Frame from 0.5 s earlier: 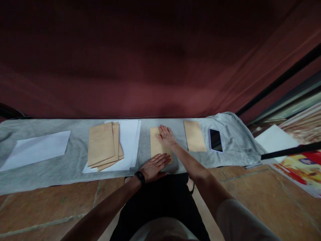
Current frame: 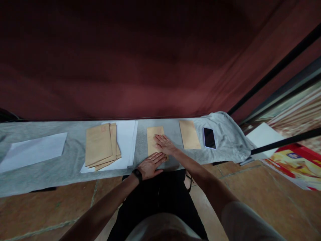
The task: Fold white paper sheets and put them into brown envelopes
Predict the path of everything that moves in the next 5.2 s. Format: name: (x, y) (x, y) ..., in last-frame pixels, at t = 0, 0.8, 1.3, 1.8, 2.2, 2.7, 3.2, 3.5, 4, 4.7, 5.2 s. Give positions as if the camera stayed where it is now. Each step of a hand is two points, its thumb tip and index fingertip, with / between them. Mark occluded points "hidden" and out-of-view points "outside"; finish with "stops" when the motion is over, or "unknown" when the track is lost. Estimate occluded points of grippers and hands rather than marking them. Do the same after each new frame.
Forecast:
left hand: (162, 171)/(166, 159) (160, 155)/(162, 148) (165, 139)/(166, 130) (165, 144)/(167, 136) (165, 152)/(168, 144) (163, 164)/(165, 154) (157, 161)/(159, 158) (157, 161)/(159, 158) (160, 151)/(161, 146) (165, 141)/(165, 133) (165, 150)/(167, 142)
right hand: (156, 146)/(154, 139) (164, 167)/(161, 158) (166, 166)/(161, 160) (167, 164)/(162, 160) (170, 159)/(166, 156) (171, 159)/(166, 157) (169, 159)/(166, 158) (168, 158)/(166, 159) (169, 159)/(166, 159) stops

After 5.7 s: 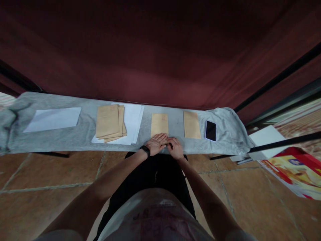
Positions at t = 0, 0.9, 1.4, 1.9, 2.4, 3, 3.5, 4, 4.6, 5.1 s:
left hand: (165, 145)/(168, 137) (162, 149)/(165, 142) (157, 144)/(160, 142) (156, 141)/(158, 141) (157, 141)/(159, 140) (167, 132)/(168, 124) (169, 126)/(168, 119) (165, 133)/(167, 128) (159, 150)/(161, 140) (158, 151)/(160, 142)
right hand: (170, 145)/(166, 143) (170, 146)/(166, 144) (168, 144)/(166, 144) (169, 142)/(167, 142) (161, 150)/(160, 143) (161, 151)/(162, 142) (161, 151)/(161, 141) (161, 151)/(161, 142) (161, 152)/(161, 143) (165, 155)/(165, 143)

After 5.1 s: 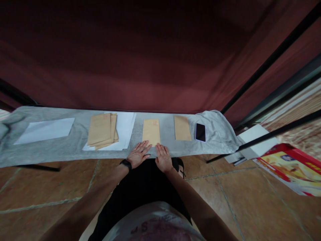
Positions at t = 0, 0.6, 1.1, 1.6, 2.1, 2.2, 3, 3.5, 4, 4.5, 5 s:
left hand: (149, 155)/(151, 146) (159, 147)/(159, 139) (160, 135)/(159, 129) (160, 130)/(159, 123) (158, 133)/(159, 128) (157, 136)/(159, 130) (152, 156)/(155, 146) (149, 157)/(151, 146) (147, 157)/(150, 146) (146, 154)/(144, 145) (146, 145)/(144, 138)
right hand: (157, 158)/(156, 146) (157, 159)/(157, 148) (158, 159)/(156, 146) (157, 159)/(156, 146) (157, 158)/(155, 146) (158, 158)/(155, 147) (157, 158)/(155, 147) (161, 157)/(158, 146) (147, 155)/(149, 146) (152, 154)/(155, 145) (151, 151)/(154, 144)

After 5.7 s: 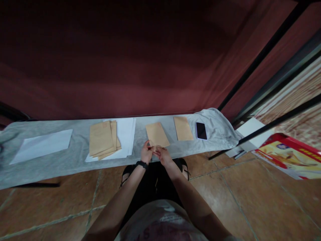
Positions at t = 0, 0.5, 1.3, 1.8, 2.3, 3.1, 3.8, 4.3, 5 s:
left hand: (155, 147)/(151, 141) (151, 145)/(149, 140) (158, 139)/(158, 133) (162, 135)/(162, 128) (163, 145)/(164, 138) (160, 164)/(162, 150) (158, 162)/(163, 150) stops
right hand: (156, 145)/(157, 149) (162, 149)/(160, 148) (159, 152)/(158, 145) (161, 153)/(157, 146) (166, 150)/(162, 147) (156, 140)/(155, 134) (157, 140)/(156, 133) (157, 137)/(157, 130) (160, 154)/(160, 144)

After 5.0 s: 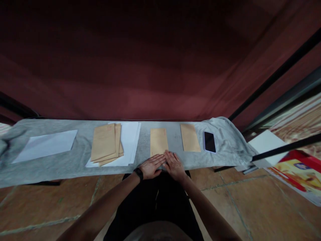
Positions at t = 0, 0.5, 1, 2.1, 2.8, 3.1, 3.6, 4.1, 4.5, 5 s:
left hand: (160, 172)/(166, 160) (159, 167)/(160, 155) (168, 145)/(169, 135) (165, 157)/(168, 150) (161, 173)/(163, 158) (157, 173)/(159, 159) (157, 172)/(158, 159) (165, 154)/(165, 146) (168, 145)/(168, 136) (165, 150)/(168, 143)
right hand: (164, 165)/(164, 154) (165, 169)/(164, 159) (165, 169)/(164, 158) (165, 168)/(164, 161) (167, 166)/(166, 157) (165, 165)/(166, 156) (158, 165)/(163, 154) stops

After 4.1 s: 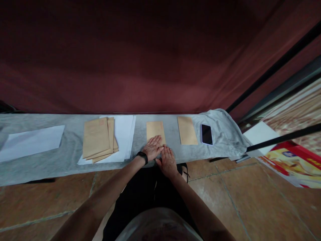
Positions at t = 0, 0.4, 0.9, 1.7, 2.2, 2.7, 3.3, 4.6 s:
brown paper envelope: (156, 136) (155, 137) (156, 137) (155, 137) (156, 137) (156, 136) (156, 135) (174, 124)
left hand: (162, 148)/(162, 139) (165, 138)/(165, 130) (162, 144)/(165, 136) (158, 164)/(161, 153) (159, 164)/(161, 153) (159, 165)/(161, 153) (159, 165)/(162, 152) (150, 157)/(154, 151)
right hand: (156, 160)/(162, 149) (156, 160)/(161, 148) (157, 160)/(161, 148) (164, 156)/(162, 148) (165, 152)/(166, 146) (167, 151)/(165, 148) (163, 149)/(162, 150) (183, 139)/(183, 141)

